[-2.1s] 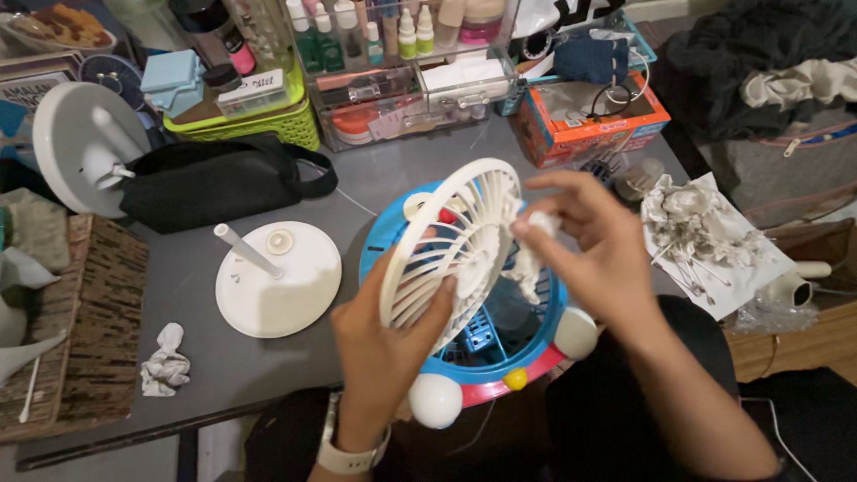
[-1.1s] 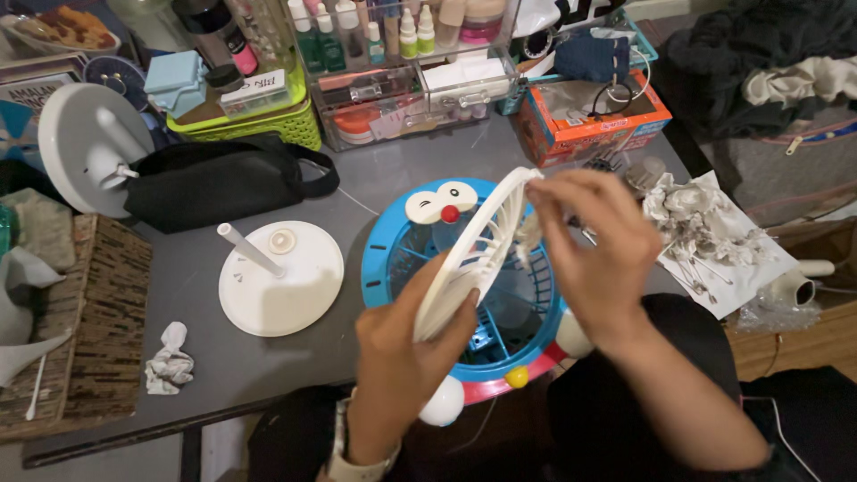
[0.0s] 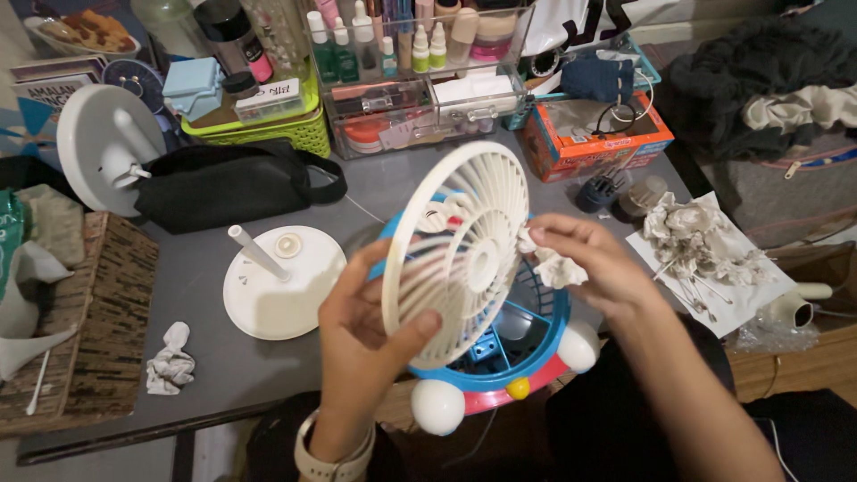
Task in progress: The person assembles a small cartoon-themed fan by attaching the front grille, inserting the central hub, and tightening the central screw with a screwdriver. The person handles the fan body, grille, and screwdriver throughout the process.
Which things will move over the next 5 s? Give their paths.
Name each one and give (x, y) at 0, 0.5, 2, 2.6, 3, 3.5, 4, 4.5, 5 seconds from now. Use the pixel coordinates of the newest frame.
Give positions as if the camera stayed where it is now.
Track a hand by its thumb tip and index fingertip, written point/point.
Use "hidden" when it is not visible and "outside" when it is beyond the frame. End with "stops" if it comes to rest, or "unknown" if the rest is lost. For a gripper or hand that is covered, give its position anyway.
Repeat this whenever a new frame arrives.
white round fan grille: (458, 254) (447, 267) (464, 265) (459, 269) (459, 265) (456, 271) (457, 276) (456, 269) (442, 259)
crumpled white wipe: (553, 264) (534, 277) (512, 242) (518, 252) (509, 243) (547, 252) (504, 272) (479, 295) (440, 293)
left hand: (436, 309)/(406, 236) (440, 293)/(416, 261) (464, 305)/(437, 257) (457, 296)/(430, 248) (459, 300)/(430, 252) (453, 290)/(424, 246) (456, 289)/(429, 243) (450, 282)/(423, 236) (417, 267)/(392, 230)
right hand: (537, 235)/(523, 229) (539, 253)/(534, 247) (521, 209)/(520, 192) (525, 231)/(524, 211) (520, 218)/(515, 196) (556, 222)/(557, 206) (510, 253)/(499, 229) (481, 284)/(475, 257) (473, 332)/(458, 314)

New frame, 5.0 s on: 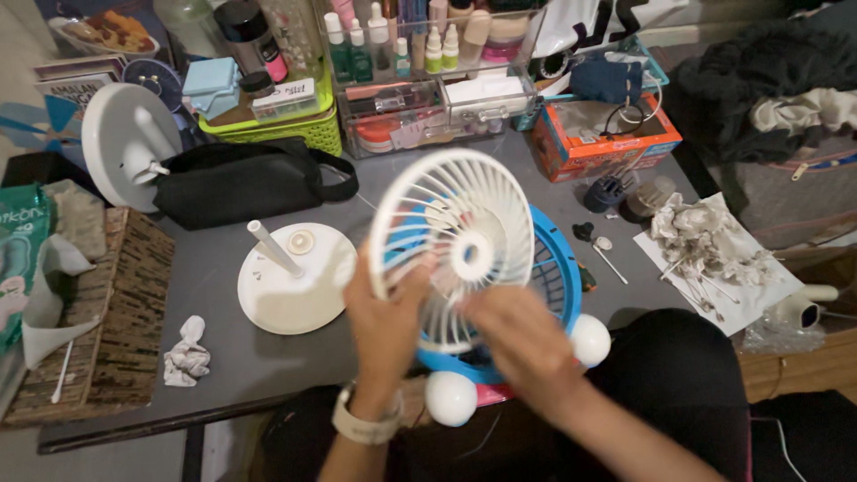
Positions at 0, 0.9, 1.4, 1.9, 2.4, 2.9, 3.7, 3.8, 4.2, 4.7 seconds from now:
white round fan grille: (455, 249) (571, 197) (557, 310) (505, 287) (490, 280) (492, 279) (498, 274) stops
crumpled white wipe: (453, 284) (670, 269) (670, 366) (608, 349) (589, 311) (590, 311) (663, 244) (658, 241) hidden hidden
left hand: (430, 258)/(405, 222) (351, 234)/(350, 199) (418, 250)/(415, 238) (419, 271)/(413, 255) (413, 268)/(414, 250) (420, 271)/(417, 252) (427, 256)/(418, 233) (438, 264)/(438, 242) (469, 294)/(474, 269) (508, 327)/(498, 276)
right hand: (485, 322)/(471, 303) (670, 217)/(655, 220) (644, 310)/(625, 308) (583, 292)/(588, 257) (571, 294)/(573, 265) (563, 294)/(566, 260) (659, 254)/(669, 228) (647, 250)/(652, 225) (609, 235)/(613, 221) (595, 229)/(597, 213)

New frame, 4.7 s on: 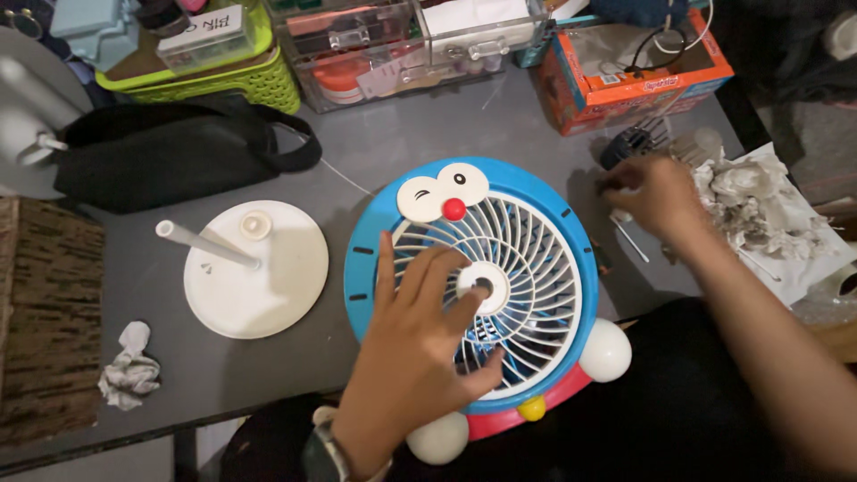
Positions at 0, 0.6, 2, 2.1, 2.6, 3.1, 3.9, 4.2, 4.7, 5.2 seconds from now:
white round fan grille: (482, 291) (500, 303) (487, 313) (486, 313) (477, 311) (483, 295) (476, 294) (477, 299) (457, 303) (461, 277)
small black plastic hub: (607, 189) (645, 222) hidden hidden hidden (471, 283) stops
left hand: (496, 356)/(482, 294) (536, 382)/(482, 302) (509, 391)/(465, 314) (509, 391)/(465, 314) (515, 386)/(464, 312) (485, 322)/(466, 271) (487, 319)/(469, 278) (489, 326)/(474, 284) (371, 302)/(340, 249) (363, 295)/(346, 246)
right hand: (609, 198)/(611, 177) (645, 238)/(649, 210) (485, 304)/(477, 251) (482, 304)/(476, 248) (612, 269)/(591, 235) (579, 285)/(575, 245) (564, 288)/(564, 251) (521, 311)/(510, 263) (490, 359)/(457, 270) (513, 320)/(485, 242)

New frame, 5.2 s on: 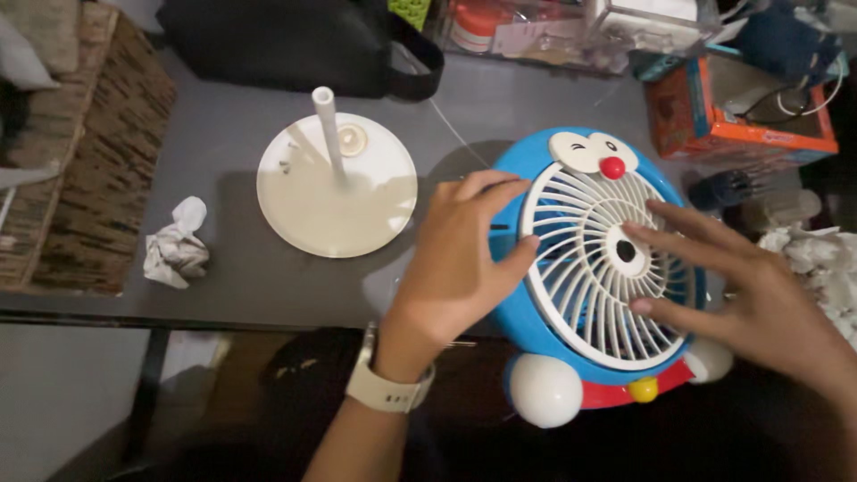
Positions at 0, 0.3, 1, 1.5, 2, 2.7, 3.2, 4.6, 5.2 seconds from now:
white round fan grille: (616, 258) (613, 258) (613, 269) (615, 274) (623, 282) (605, 267) (638, 258) (622, 279) (624, 281)
small black plastic hub: (625, 250) (625, 250) (625, 250) (625, 250) (625, 250) (622, 259) (620, 265) (619, 277) (619, 277)
left hand: (529, 243)/(526, 188) (528, 237)/(524, 194) (534, 249)/(537, 201) (588, 267)/(587, 233) (597, 283)/(609, 242) (595, 257)/(613, 219) (601, 274)/(618, 246) (628, 295)/(634, 263) (630, 300)/(635, 266)
right hand: (637, 317)/(629, 234) (638, 319)/(628, 237) (634, 332)/(625, 249) (704, 303)/(711, 266) (711, 301)/(715, 262) (728, 266)/(694, 262) (753, 258)/(724, 278) (713, 288)/(714, 254) (655, 305)/(659, 269)

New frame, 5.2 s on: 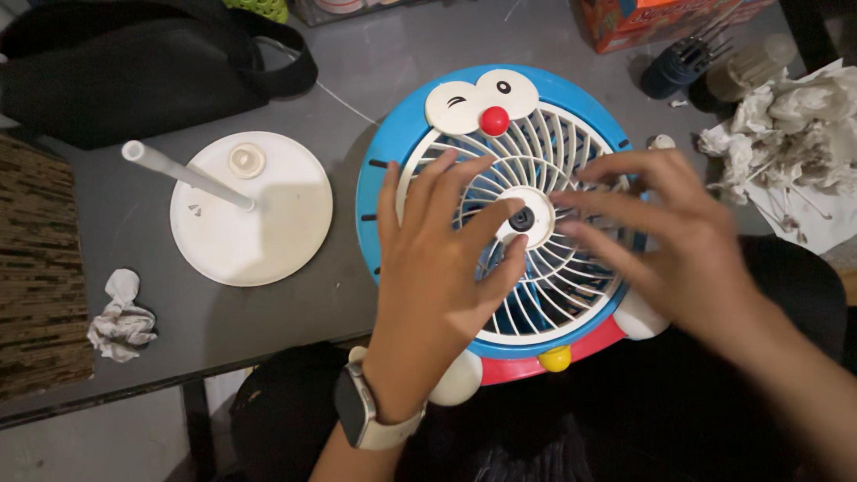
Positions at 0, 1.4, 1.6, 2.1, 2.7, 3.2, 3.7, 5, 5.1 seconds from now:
small white round cap: (662, 143) (662, 143) (662, 143) (662, 143) (662, 143) (660, 145) (659, 147) (526, 209) (522, 215)
left hand: (521, 246)/(516, 208) (412, 210)/(393, 185) (408, 208)/(392, 179) (409, 231)/(371, 157) (493, 249)/(480, 200) (522, 241)/(510, 211) (536, 241)/(520, 207) (527, 248)/(493, 193) (530, 247)/(493, 195)
right hand: (570, 236)/(560, 196) (589, 258)/(582, 199) (568, 339)/(541, 221) (567, 260)/(568, 188) (575, 262)/(565, 206) (643, 168)/(646, 137) (659, 152)/(660, 138) (540, 237)/(516, 193) (531, 241)/(511, 201)

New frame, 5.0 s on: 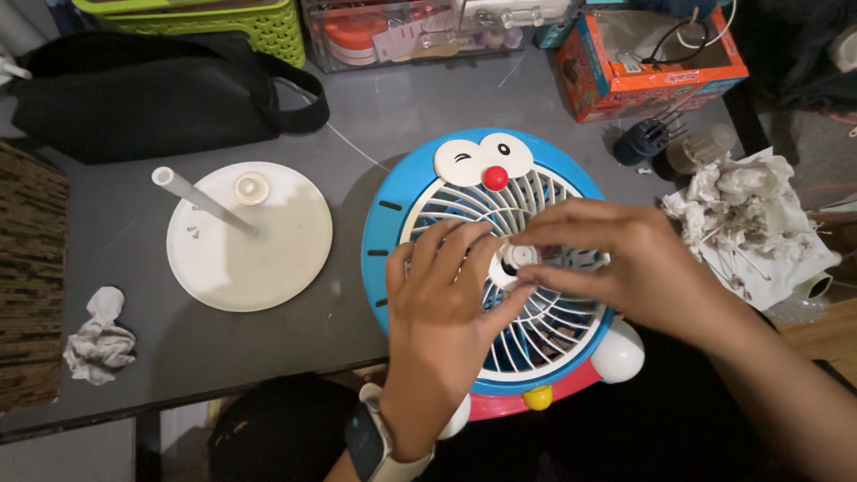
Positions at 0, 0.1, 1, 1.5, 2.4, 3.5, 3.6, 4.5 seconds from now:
small white round cap: (521, 254) (518, 260) (516, 257) (547, 245) (514, 257) (523, 260) stops
left hand: (525, 290)/(498, 239) (527, 289)/(499, 240) (537, 306)/(500, 239) (538, 308)/(499, 245) (536, 305)/(499, 240) (533, 282)/(514, 248) (537, 284)/(518, 249) (534, 272)/(528, 250)
right hand: (535, 281)/(516, 240) (528, 284)/(512, 247) (537, 279)/(516, 240) (564, 273)/(555, 241) (536, 279)/(523, 250) (557, 272)/(544, 232) (582, 254)/(571, 220) (664, 252)/(659, 229)

